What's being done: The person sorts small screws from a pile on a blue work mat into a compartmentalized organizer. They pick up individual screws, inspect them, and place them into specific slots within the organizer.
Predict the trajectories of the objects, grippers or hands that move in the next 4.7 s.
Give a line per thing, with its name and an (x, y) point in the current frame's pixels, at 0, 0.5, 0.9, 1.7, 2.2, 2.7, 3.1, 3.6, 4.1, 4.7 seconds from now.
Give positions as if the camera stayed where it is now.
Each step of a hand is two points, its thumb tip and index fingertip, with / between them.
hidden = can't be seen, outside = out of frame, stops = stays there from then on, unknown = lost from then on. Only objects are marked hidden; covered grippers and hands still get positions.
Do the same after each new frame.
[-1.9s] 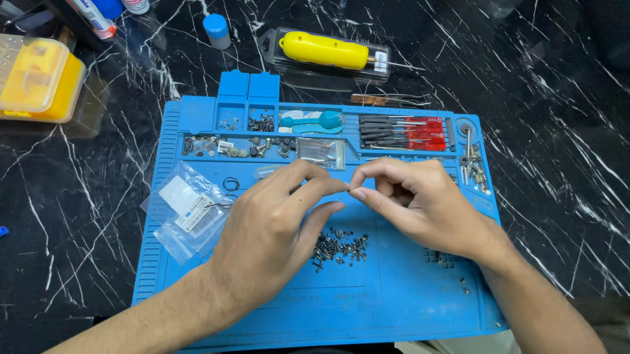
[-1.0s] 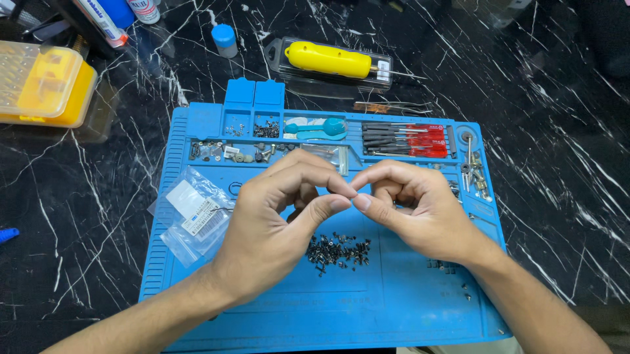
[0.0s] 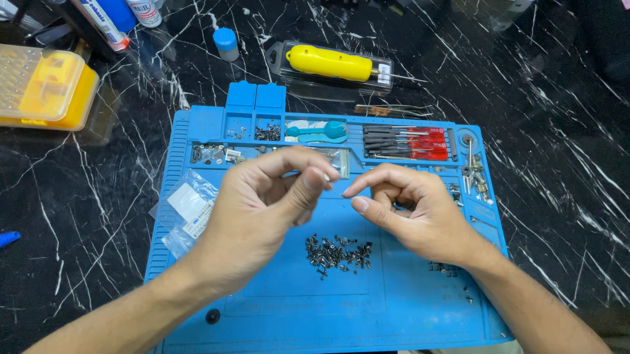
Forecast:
small silver screw: (328, 179) (277, 128) hidden hidden hidden hidden hidden hidden hidden hidden
small metal screw: hidden hidden hidden hidden hidden hidden hidden (343, 226) (338, 216) (329, 135)
left hand: (321, 175)/(333, 181) (270, 126)/(275, 128) (275, 124)/(269, 113) (321, 236)/(326, 226) (330, 242)/(327, 238) (332, 236)/(326, 235) (326, 231)/(324, 237) (333, 235)/(327, 231) (330, 231)/(330, 215) (315, 142)/(326, 145)
right hand: (357, 201)/(346, 196) (356, 201)/(344, 191) (355, 201)/(343, 189) (350, 243)/(343, 237) (349, 246)/(343, 240) (351, 240)/(351, 239) (349, 238)/(350, 235) (342, 224)/(344, 229) (343, 221)/(347, 234) (329, 138)/(329, 165)

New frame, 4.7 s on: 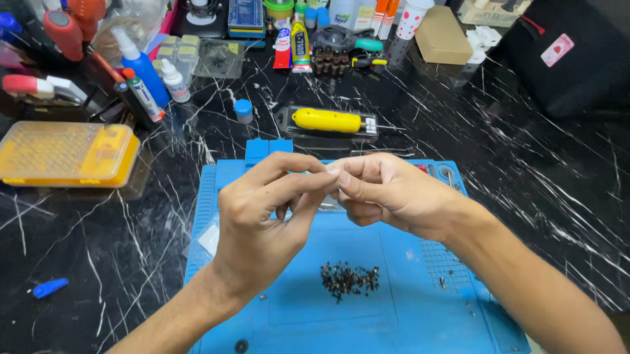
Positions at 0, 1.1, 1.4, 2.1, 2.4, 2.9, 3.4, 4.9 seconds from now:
small metal screw: (336, 174) (310, 206) (307, 200) (311, 201) (314, 204) (310, 199) (275, 166) hidden
tiny metal fastener: hidden (342, 202) (346, 195) (368, 153) (370, 151) (361, 178) (346, 161) (331, 191)
left hand: (327, 180)/(336, 180) (310, 202)/(311, 206) (303, 194)/(310, 201) (307, 193)/(316, 203) (311, 197)/(318, 204) (306, 193)/(314, 201) (271, 164)/(273, 163) (325, 182)/(319, 170)
right hand: (335, 176)/(336, 198) (341, 195)/(341, 205) (344, 184)/(350, 203) (367, 145)/(366, 165) (368, 146)/(368, 163) (360, 166)/(363, 186) (344, 154)/(347, 175) (354, 206)/(339, 197)

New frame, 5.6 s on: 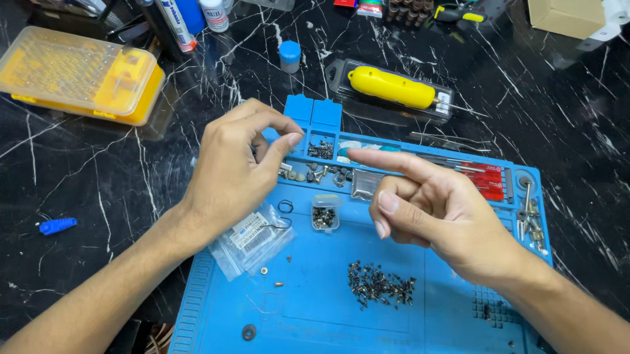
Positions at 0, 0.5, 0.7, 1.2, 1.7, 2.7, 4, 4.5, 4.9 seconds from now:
small dark screw: hidden hidden hidden hidden (371, 263) (392, 229) (400, 232) (378, 178) (343, 144)
left hand: (296, 134)/(298, 139) (288, 134)/(288, 131) (287, 130)/(291, 129) (364, 222)/(362, 213) (360, 211)/(363, 201) (385, 217)/(388, 200) (406, 238)/(401, 229) (373, 182)/(376, 175) (336, 148)/(341, 145)
right hand: (382, 198)/(349, 151) (373, 202)/(348, 179) (380, 192)/(357, 175) (382, 262)/(387, 262) (378, 266)/(377, 266) (406, 230)/(396, 226) (412, 211)/(413, 203) (413, 213)/(411, 204) (389, 203)/(383, 185)

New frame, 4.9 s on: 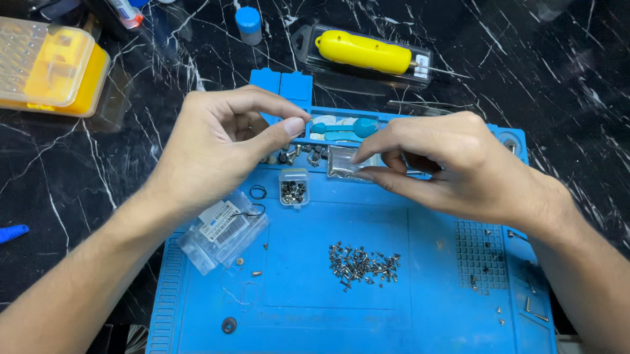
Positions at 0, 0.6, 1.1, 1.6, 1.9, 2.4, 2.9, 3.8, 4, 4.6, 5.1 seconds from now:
small dark screw: (309, 120) (336, 182) (304, 140) hidden hidden hidden hidden hidden hidden hidden hidden
small black screw: hidden hidden hidden hidden hidden hidden (257, 109) (297, 56) (295, 53) (266, 108) (288, 115)
left hand: (302, 124)/(308, 121) (337, 184)/(353, 178) (298, 135)/(314, 131) (275, 88)/(286, 81) (221, 72)/(245, 59) (231, 81)/(256, 71) (229, 87)/(254, 75) (230, 85)/(253, 77) stops
right hand: (364, 180)/(355, 162) (367, 182)/(354, 171) (363, 188)/(353, 169) (360, 216)/(355, 212) (361, 213)/(358, 211) (306, 133)/(304, 123) (256, 110)/(259, 108) (291, 62)/(304, 68) (288, 64)/(300, 67) (267, 108)/(271, 114) (291, 116)/(291, 114)

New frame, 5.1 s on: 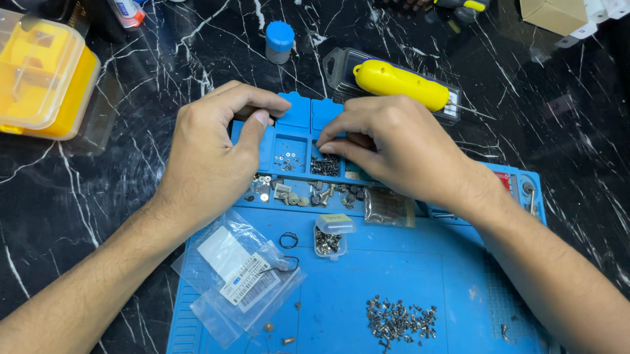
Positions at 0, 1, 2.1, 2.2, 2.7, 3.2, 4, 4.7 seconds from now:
right hand: (324, 149)/(322, 146) (330, 140)/(330, 141) (314, 139)/(320, 145) (306, 134)/(311, 138) (339, 118)/(337, 116) (348, 141)/(341, 138) (343, 134)/(337, 137) (383, 163)/(378, 174)

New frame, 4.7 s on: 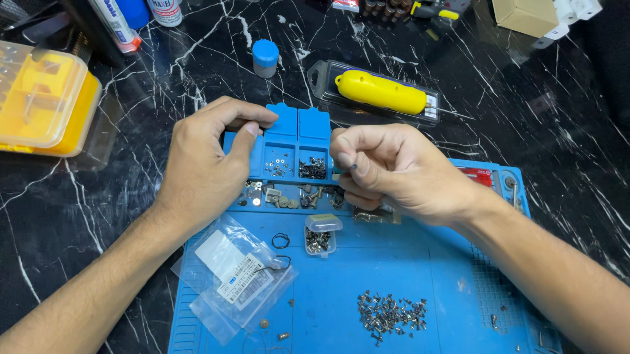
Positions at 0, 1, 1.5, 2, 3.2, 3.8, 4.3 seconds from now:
small black screw: (353, 166) (283, 155) hidden hidden hidden hidden hidden
black round-head screw: hidden hidden hidden hidden (375, 283) (447, 260) (455, 274)
left hand: (253, 125)/(276, 118) (253, 126)/(275, 120) (251, 124)/(274, 118) (258, 126)/(277, 122) (274, 139)/(287, 142) (272, 141)/(286, 140) (269, 142)/(287, 142)
right hand: (353, 164)/(353, 175) (290, 151)/(289, 147) (329, 154)/(332, 154) (344, 183)/(338, 177) (380, 281)/(374, 278) (451, 262)/(438, 264) (465, 288)/(445, 282)

